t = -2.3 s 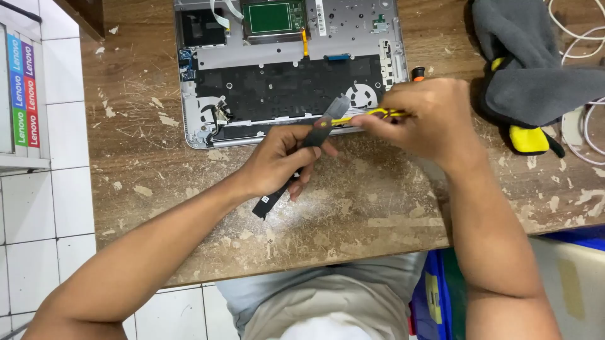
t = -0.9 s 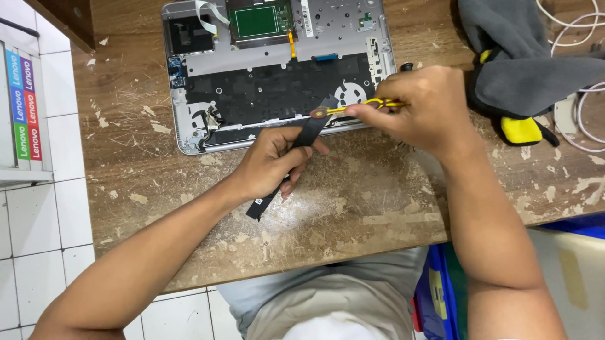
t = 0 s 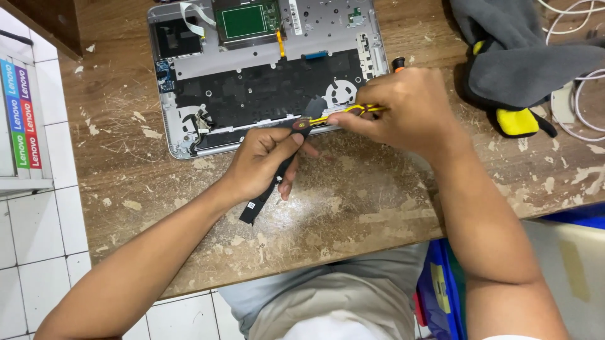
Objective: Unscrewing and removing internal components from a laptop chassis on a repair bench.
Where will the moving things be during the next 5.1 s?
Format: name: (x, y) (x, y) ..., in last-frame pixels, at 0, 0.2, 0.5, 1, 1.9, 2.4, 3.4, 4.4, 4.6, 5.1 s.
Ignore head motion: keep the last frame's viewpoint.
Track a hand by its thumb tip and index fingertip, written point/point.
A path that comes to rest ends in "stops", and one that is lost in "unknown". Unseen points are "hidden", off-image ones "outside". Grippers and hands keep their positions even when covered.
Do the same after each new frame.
yellow and black toothbrush: (346, 112) (368, 94) (363, 97) (344, 115) (347, 113) (349, 111) (347, 114) stops
left hand: (301, 137)/(316, 157) (301, 137)/(317, 156) (301, 136)/(315, 155) (307, 145)/(322, 162) (305, 143)/(320, 159) (297, 134)/(316, 149) (308, 147)/(322, 162) (304, 145)/(321, 151) (297, 140)/(320, 142) (297, 138)/(320, 142)
right hand: (329, 121)/(371, 118) (353, 97)/(387, 96) (348, 101)/(387, 102) (325, 123)/(369, 118) (329, 122)/(369, 118) (331, 118)/(374, 114) (330, 121)/(370, 118) (327, 122)/(376, 122) stops

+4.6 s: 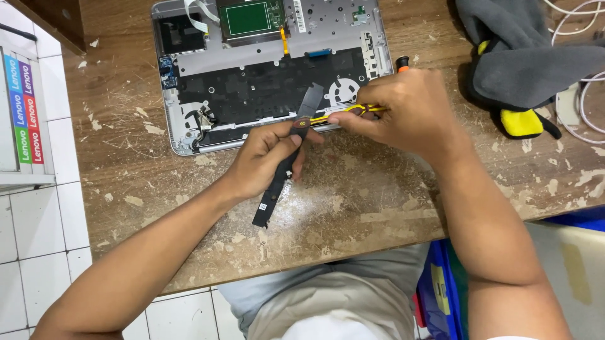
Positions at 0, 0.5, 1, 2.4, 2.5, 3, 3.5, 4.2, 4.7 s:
long black plastic strip: (288, 157) (290, 156) (291, 154) (285, 153) (280, 138) (285, 153) (283, 154) (285, 146) (294, 156)
left hand: (299, 138)/(322, 140) (300, 136)/(322, 140) (300, 137)/(323, 136) (303, 143)/(319, 126) (294, 130)/(312, 107) (300, 144)/(325, 130) (298, 140)/(322, 129) (296, 140)/(320, 125) (306, 147)/(331, 137)

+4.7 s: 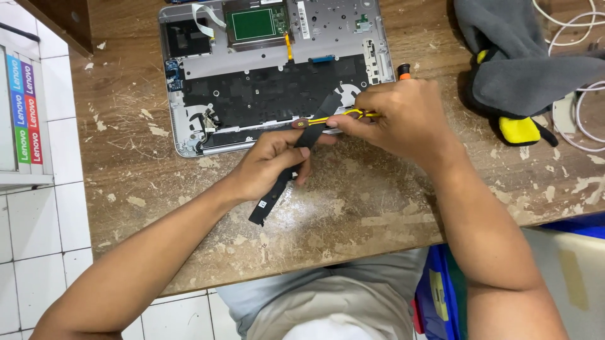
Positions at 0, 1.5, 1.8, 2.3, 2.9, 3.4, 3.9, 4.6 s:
long black plastic strip: (297, 159) (297, 153) (287, 152) (295, 139) (292, 136) (288, 144) (286, 155) (293, 162)
yellow and black toothbrush: (345, 115) (356, 104) (336, 125) (351, 107) (351, 106) (349, 108) (361, 102) (383, 102)
left hand: (309, 150)/(334, 140) (306, 146)/(330, 137) (300, 141)/(324, 126) (293, 132)/(318, 133) (296, 130)/(311, 104) (301, 134)/(309, 118) (303, 138)/(313, 132) (310, 149)/(327, 151)
right hand: (330, 120)/(378, 125) (339, 108)/(383, 119) (315, 132)/(369, 137) (335, 114)/(384, 127) (331, 112)/(378, 121) (333, 111)/(389, 121) (344, 108)/(375, 112) (369, 97)/(415, 106)

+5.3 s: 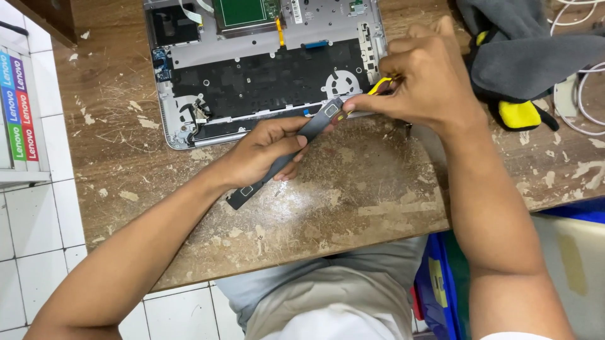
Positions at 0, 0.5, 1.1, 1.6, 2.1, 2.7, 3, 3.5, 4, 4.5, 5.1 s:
long black plastic strip: (286, 153) (285, 153) (285, 152) (288, 151) (286, 150) (285, 147) (282, 143) (270, 142) (264, 134) (268, 131) (285, 143)
yellow and black toothbrush: (374, 92) (358, 99) (371, 91) (380, 83) (365, 91) (333, 117) (320, 125) (297, 148) (284, 177) (302, 168) (332, 124)
left hand: (308, 144)/(331, 131) (307, 143)/(327, 135) (306, 143)/(332, 127) (305, 141)/(332, 128) (303, 137)/(328, 124) (296, 123)/(319, 120) (292, 122)/(317, 112) (272, 109)/(299, 96) (261, 107)/(289, 90) (266, 103)/(284, 83) (293, 119)/(314, 113)
right hand: (347, 114)/(383, 81) (329, 129)/(359, 96) (340, 112)/(377, 86) (351, 105)/(398, 78) (339, 117)/(373, 86) (299, 145)/(338, 86) (286, 158)/(318, 61) (270, 175)/(285, 69) (262, 205)/(263, 98) (281, 210)/(280, 88) (310, 163)/(316, 52)

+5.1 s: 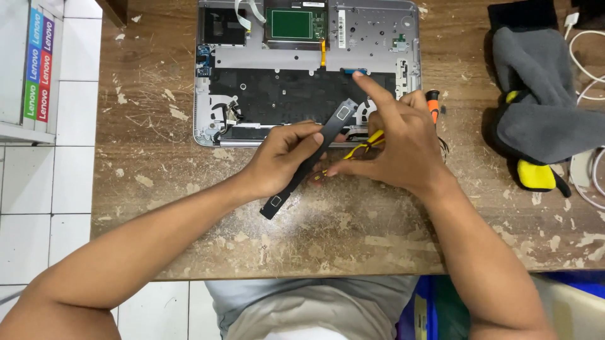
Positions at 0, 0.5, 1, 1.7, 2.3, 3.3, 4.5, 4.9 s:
long black plastic strip: (309, 159) (300, 171) stops
yellow and black toothbrush: (358, 150) (383, 123) (423, 101) (398, 112) (400, 122) (423, 102) (381, 122) (385, 121)
left hand: (322, 138)/(343, 136) (327, 149)/(346, 157) (328, 146)/(345, 156) (331, 156)/(349, 152) (333, 159)/(350, 156) (330, 159)/(348, 155) (331, 154)/(349, 150) (329, 153)/(348, 151)
right hand: (329, 182)/(358, 80) (356, 139)/(380, 88) (392, 102)/(422, 85) (366, 125)/(400, 102) (373, 138)/(401, 115) (390, 109)/(436, 97) (355, 139)/(387, 117) (358, 138)/(395, 117)

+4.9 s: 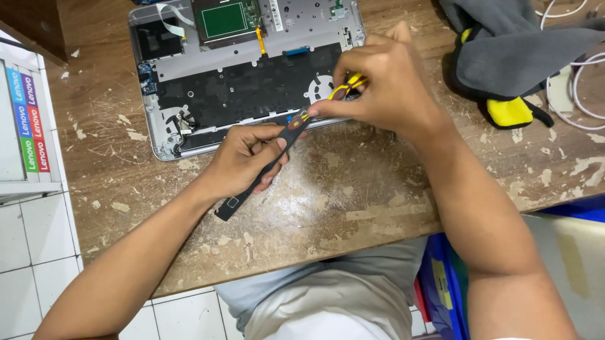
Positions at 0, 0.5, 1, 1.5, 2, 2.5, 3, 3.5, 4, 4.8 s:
long black plastic strip: (265, 165) (265, 163) (265, 164) (263, 163) (264, 161) (264, 162) (264, 162) (266, 160) (264, 157) (268, 147)
yellow and black toothbrush: (334, 95) (348, 84) (337, 95) (338, 94) (341, 85) (332, 95) (344, 86) (365, 58) (341, 78) (327, 92)
left hand: (284, 141)/(305, 135) (285, 142)/(304, 134) (286, 142)/(305, 135) (283, 139)/(303, 131) (286, 142)/(305, 134) (284, 138)/(303, 131) (283, 137)/(302, 129) (283, 148)/(304, 132) (269, 157)/(293, 125) (265, 138)/(290, 106)
right hand: (311, 119)/(344, 88) (323, 106)/(356, 75) (314, 118)/(346, 91) (317, 115)/(346, 90) (317, 105)/(350, 80) (311, 119)/(340, 93) (320, 108)/(351, 83) (337, 69)/(375, 54) (320, 78)/(347, 78) (314, 99)/(330, 92)

